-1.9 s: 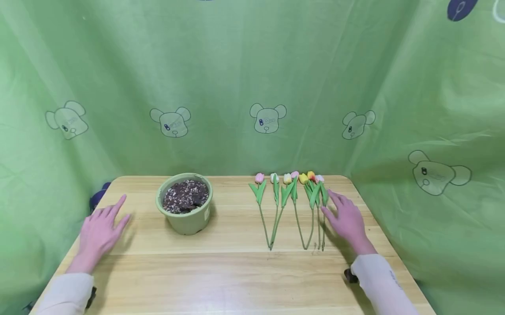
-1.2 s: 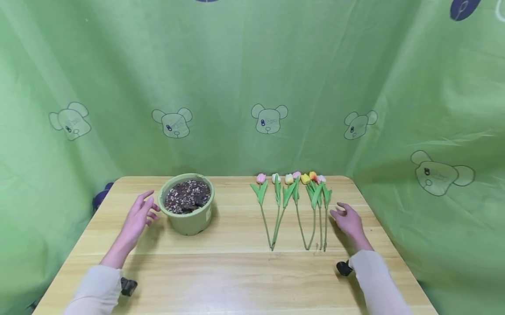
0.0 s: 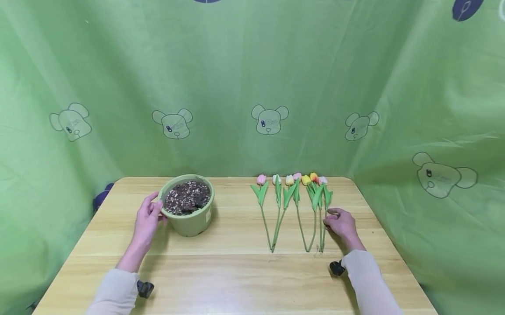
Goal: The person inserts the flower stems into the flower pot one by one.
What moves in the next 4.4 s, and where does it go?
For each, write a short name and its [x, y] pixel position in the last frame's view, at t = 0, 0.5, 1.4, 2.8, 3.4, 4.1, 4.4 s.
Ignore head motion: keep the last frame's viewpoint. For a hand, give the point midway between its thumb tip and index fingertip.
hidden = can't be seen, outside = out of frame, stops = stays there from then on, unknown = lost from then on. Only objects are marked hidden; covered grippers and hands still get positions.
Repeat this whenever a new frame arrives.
green flower pot with soil: [187, 206] [187, 206] [187, 206] [188, 206] [191, 206] [203, 209] [204, 209]
pale pink-white tulip: [326, 209] [327, 208] [330, 208] [320, 193] [305, 177] [284, 159] [273, 153]
left hand: [174, 195] [173, 195] [174, 195] [174, 195] [178, 196] [191, 197] [191, 198]
right hand: [337, 215] [337, 214] [339, 214] [329, 198] [313, 184] [291, 168] [279, 162]

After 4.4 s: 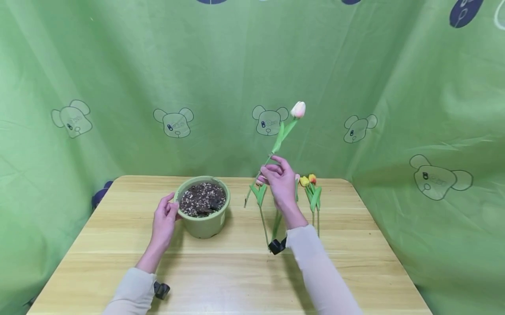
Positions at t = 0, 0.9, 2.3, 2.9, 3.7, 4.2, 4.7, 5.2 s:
pale pink-white tulip: [273, 153] [242, 146] [210, 155] [203, 159] [194, 161] [185, 161] stops
right hand: [278, 162] [246, 156] [215, 166] [208, 169] [200, 174] [196, 177] stops

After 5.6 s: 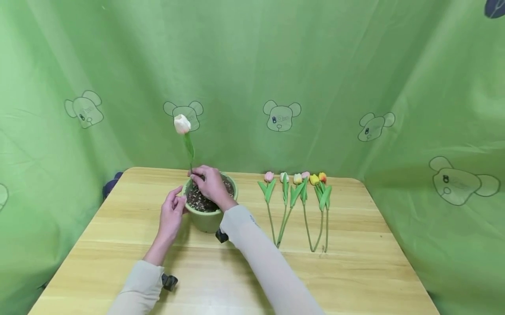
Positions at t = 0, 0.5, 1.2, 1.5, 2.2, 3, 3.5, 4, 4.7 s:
right hand: [203, 173] [204, 174] [207, 170] [215, 166] [278, 167] [347, 204] [342, 215] [340, 217] [344, 221]

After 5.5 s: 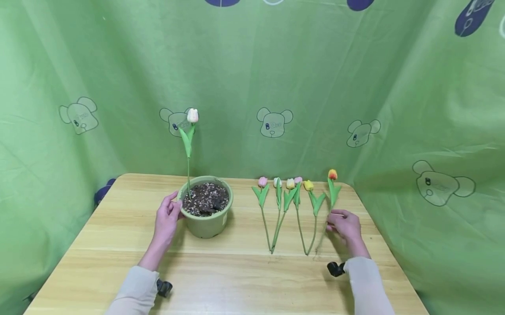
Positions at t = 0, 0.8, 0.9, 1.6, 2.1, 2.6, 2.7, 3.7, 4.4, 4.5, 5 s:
orange-red tulip: [332, 206] [317, 182] [314, 178] [278, 163] [259, 152] [240, 148] [238, 147] [223, 144] [218, 145] [216, 145] [211, 147]
right hand: [340, 214] [324, 195] [320, 192] [286, 177] [265, 166] [247, 162] [244, 161] [229, 159] [225, 160] [224, 160] [220, 163]

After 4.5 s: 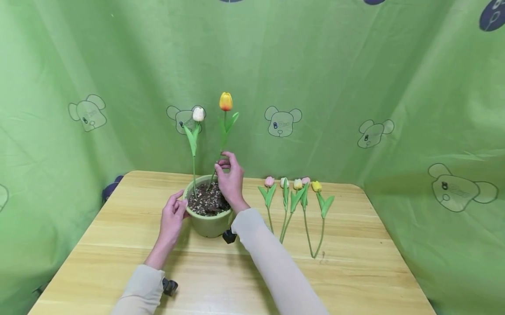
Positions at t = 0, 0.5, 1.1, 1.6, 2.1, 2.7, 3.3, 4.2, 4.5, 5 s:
orange-red tulip: [223, 144] [218, 146] [209, 151] [206, 152] [205, 153] stops
right hand: [231, 159] [227, 162] [221, 169] [220, 173] [219, 175] [218, 175] [219, 173] [274, 173] [306, 185] [341, 205]

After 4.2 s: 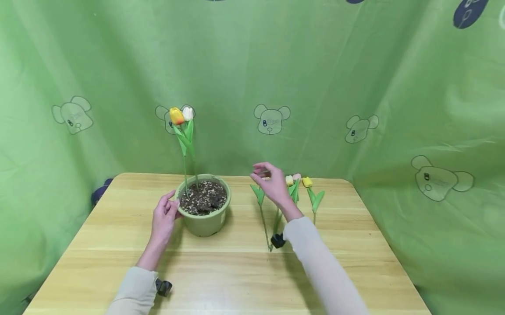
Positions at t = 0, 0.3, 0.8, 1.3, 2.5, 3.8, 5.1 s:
yellow tulip: [315, 211] [315, 211] [315, 211] [315, 211] [313, 212] [315, 212] [303, 182]
right hand: [265, 171] [296, 181] [331, 199] [331, 211] [324, 215] [326, 216] [312, 191]

